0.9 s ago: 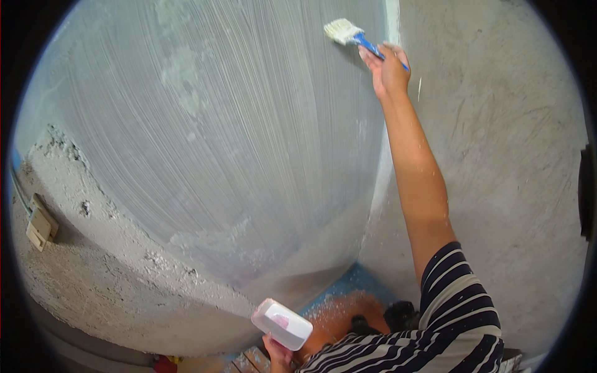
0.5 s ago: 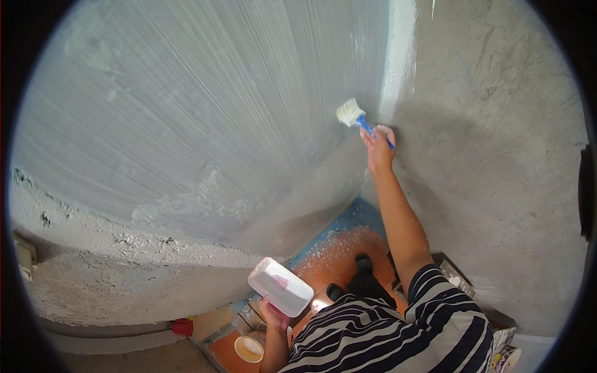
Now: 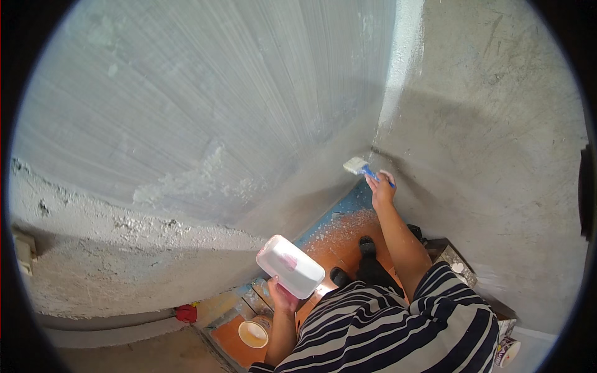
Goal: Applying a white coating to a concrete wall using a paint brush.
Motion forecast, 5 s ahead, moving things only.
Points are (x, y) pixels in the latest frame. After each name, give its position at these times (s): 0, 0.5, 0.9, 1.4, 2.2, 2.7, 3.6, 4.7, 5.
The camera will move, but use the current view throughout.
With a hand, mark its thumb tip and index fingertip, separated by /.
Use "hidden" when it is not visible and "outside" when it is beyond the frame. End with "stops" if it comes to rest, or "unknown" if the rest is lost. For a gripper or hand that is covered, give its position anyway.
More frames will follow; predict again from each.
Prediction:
paint brush with blue handle: (366, 171) (388, 189) (384, 191) (372, 204) (401, 179) (399, 182) (396, 65) (383, 36) (376, 116)
white rectangular plastic paint container: (290, 267) (305, 243) (318, 228) (359, 212) (388, 190) (386, 192) (315, 220) (297, 226) (306, 224)
left hand: (275, 277)/(283, 263) (289, 252)/(293, 235) (304, 239)/(299, 216) (348, 226)/(335, 199) (383, 202)/(365, 181) (381, 204)/(364, 184) (299, 230)/(303, 216) (281, 237)/(290, 223) (290, 234)/(298, 221)
right hand: (379, 173)/(381, 172) (410, 195)/(408, 193) (406, 200)/(411, 194) (386, 203)/(390, 191) (409, 177)/(409, 170) (405, 181)/(405, 176) (421, 77)/(425, 79) (395, 47)/(402, 52) (384, 118)/(389, 121)

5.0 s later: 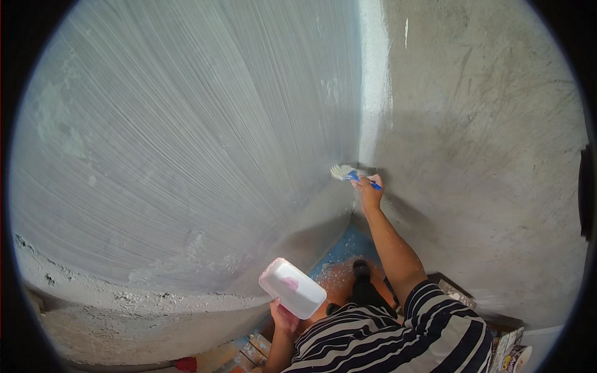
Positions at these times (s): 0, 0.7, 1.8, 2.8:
paint brush with blue handle: (353, 175) (352, 99) (341, 123) (336, 118)
white rectangular plastic paint container: (292, 288) (289, 286) (277, 298) (291, 284)
left hand: (278, 299)/(285, 285) (275, 297)/(283, 283) (266, 309)/(271, 294) (277, 296)/(283, 282)
right hand: (361, 176)/(365, 179) (367, 101)/(375, 107) (354, 130)/(360, 133) (357, 124)/(363, 129)

